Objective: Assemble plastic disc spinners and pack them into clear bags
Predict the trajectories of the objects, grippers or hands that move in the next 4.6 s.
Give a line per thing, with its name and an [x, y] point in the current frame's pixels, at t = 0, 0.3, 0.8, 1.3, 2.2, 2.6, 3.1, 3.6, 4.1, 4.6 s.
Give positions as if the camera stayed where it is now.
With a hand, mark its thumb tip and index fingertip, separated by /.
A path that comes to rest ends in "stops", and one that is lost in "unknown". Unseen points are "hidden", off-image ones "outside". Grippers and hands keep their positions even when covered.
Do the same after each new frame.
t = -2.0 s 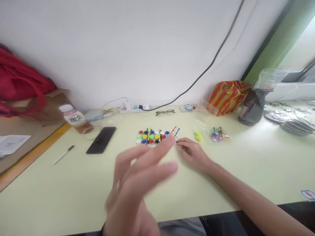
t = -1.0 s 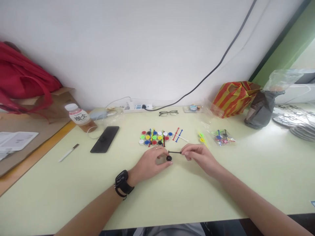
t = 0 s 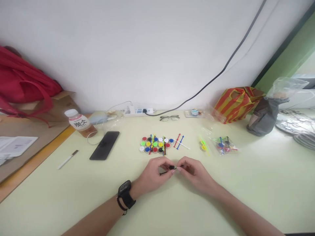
black plastic stick: [170, 170] [168, 172] [168, 170] [172, 170] [171, 166] [170, 165] [170, 164] [172, 171] [194, 145] [198, 143]
black plastic disc: [172, 167] [170, 170] [170, 169] [171, 166] [171, 162] [170, 161] [169, 163] [171, 167] [193, 144] hidden
left hand: [175, 171]/[176, 170] [173, 173]/[172, 173] [170, 168]/[173, 168] [171, 169]/[171, 164] [169, 165]/[170, 161] [168, 163]/[170, 158] [167, 165]/[169, 160] [170, 172]/[171, 165] [170, 170]/[170, 160] [170, 170]/[170, 163]
right hand: [178, 168]/[179, 171] [176, 170]/[177, 175] [177, 166]/[176, 171] [181, 168]/[175, 158] [172, 168]/[177, 172] [173, 166]/[179, 167] [179, 165]/[187, 175] [174, 172]/[177, 174] [195, 147]/[196, 150] [199, 144]/[200, 145]

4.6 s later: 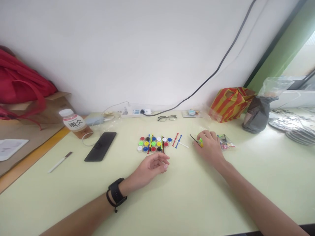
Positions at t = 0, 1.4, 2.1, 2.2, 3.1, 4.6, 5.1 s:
red plastic stick: [175, 139] [178, 139] [176, 144] [177, 144] [178, 144] [177, 147] [174, 147]
left hand: [168, 167]/[169, 161] [164, 171]/[166, 173] stops
right hand: [196, 142]/[197, 142] [178, 161]/[171, 147] [182, 157]/[176, 149] [182, 157]/[177, 149] [183, 155]/[177, 151] [185, 153]/[178, 152] [181, 154]/[173, 152]

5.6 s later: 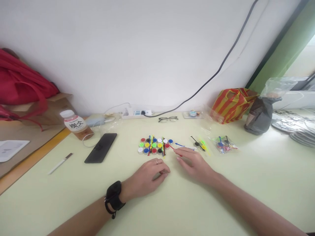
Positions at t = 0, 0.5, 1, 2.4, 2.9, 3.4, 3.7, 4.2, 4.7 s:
red plastic stick: [174, 150] [173, 150] [179, 155] [166, 171] [169, 163] [167, 171] [167, 173] [171, 177] [171, 167]
red plastic disc: [167, 146] [167, 146] [172, 152] [170, 168] [170, 166] [169, 169] [169, 171] [172, 172] [169, 166]
left hand: [165, 174]/[169, 176] [165, 174]/[170, 177] [164, 170]/[169, 167] [175, 175]/[177, 169] [171, 172]/[172, 168] [169, 172]/[171, 169] [171, 173]/[172, 172] [171, 177]/[172, 176] [168, 167]/[167, 163]
right hand: [179, 159]/[172, 153] [181, 161]/[171, 156] [189, 163]/[181, 164] [175, 170]/[175, 169] [178, 168]/[172, 160] [178, 167]/[175, 165] [177, 169]/[175, 168] [177, 164]/[175, 162] [183, 164]/[178, 161]

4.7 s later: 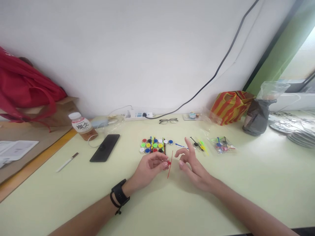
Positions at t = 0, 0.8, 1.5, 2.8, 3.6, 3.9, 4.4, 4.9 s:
red plastic stick: [170, 164] [171, 165] [170, 163] [169, 165] [184, 143] [188, 141] stops
red plastic disc: [169, 163] [170, 164] [169, 164] [169, 164] [184, 144] [189, 143] stops
left hand: [168, 164]/[167, 160] [170, 167]/[170, 160] [169, 165]/[170, 163] [171, 166]/[170, 163] [171, 173]/[172, 158] [171, 173]/[173, 166] [172, 175]/[173, 175] [172, 175]/[173, 175]
right hand: [182, 161]/[177, 159] [177, 163]/[175, 155] [176, 168]/[187, 175] [174, 168]/[180, 172] [186, 147]/[186, 147] [190, 143]/[190, 144] [189, 150]/[188, 153] [188, 150]/[184, 151]

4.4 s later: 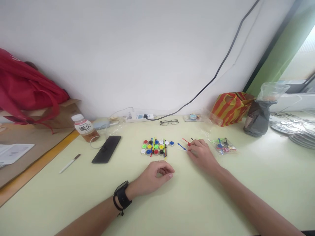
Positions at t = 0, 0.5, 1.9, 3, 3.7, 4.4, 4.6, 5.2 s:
white plastic stick: hidden hidden hidden [181, 155] [180, 166] [167, 169] [171, 171] [171, 172]
white plastic disc: [167, 142] [167, 142] [167, 142] [167, 142] [169, 165] [170, 167] [171, 169] [171, 170]
left hand: [174, 175]/[174, 176] [173, 175]/[174, 176] [175, 176]/[176, 177] [172, 175]/[175, 161] [171, 169]/[170, 165] [175, 171]/[175, 168] [174, 172]/[173, 171] [171, 172]/[171, 169]
right hand: [190, 151]/[189, 154] [189, 151]/[185, 152] [179, 159]/[174, 154] [182, 156]/[191, 163] [184, 160]/[196, 170] [175, 176]/[180, 178] [181, 168]/[173, 156] [179, 164]/[176, 162]

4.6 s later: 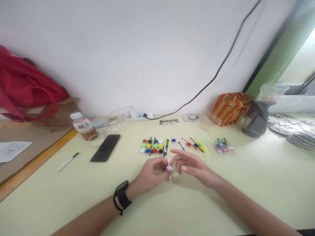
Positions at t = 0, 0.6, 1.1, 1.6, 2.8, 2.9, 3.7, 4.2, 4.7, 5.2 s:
white plastic stick: [170, 170] [170, 171] [173, 173] [173, 169] [172, 165] [173, 166] [172, 169] [173, 170] [173, 166] [191, 147]
white plastic disc: [170, 168] [170, 169] [173, 169] [171, 165] [172, 165] [171, 165] [170, 163] [171, 166] [172, 167] [191, 149]
left hand: [173, 171]/[172, 170] [170, 172]/[170, 168] [173, 173]/[175, 169] [172, 166]/[171, 163] [170, 167]/[158, 166] [170, 166]/[157, 166] [168, 163]/[156, 164] [170, 166]/[157, 166] [171, 168]/[165, 168] [173, 167]/[169, 171]
right hand: [180, 168]/[172, 155] [178, 163]/[175, 161] [179, 159]/[175, 158] [183, 161]/[177, 154] [184, 154]/[187, 167] [185, 156]/[195, 176] [179, 171]/[178, 147] [181, 161]/[191, 174] [175, 170]/[174, 171] [193, 151]/[196, 155]

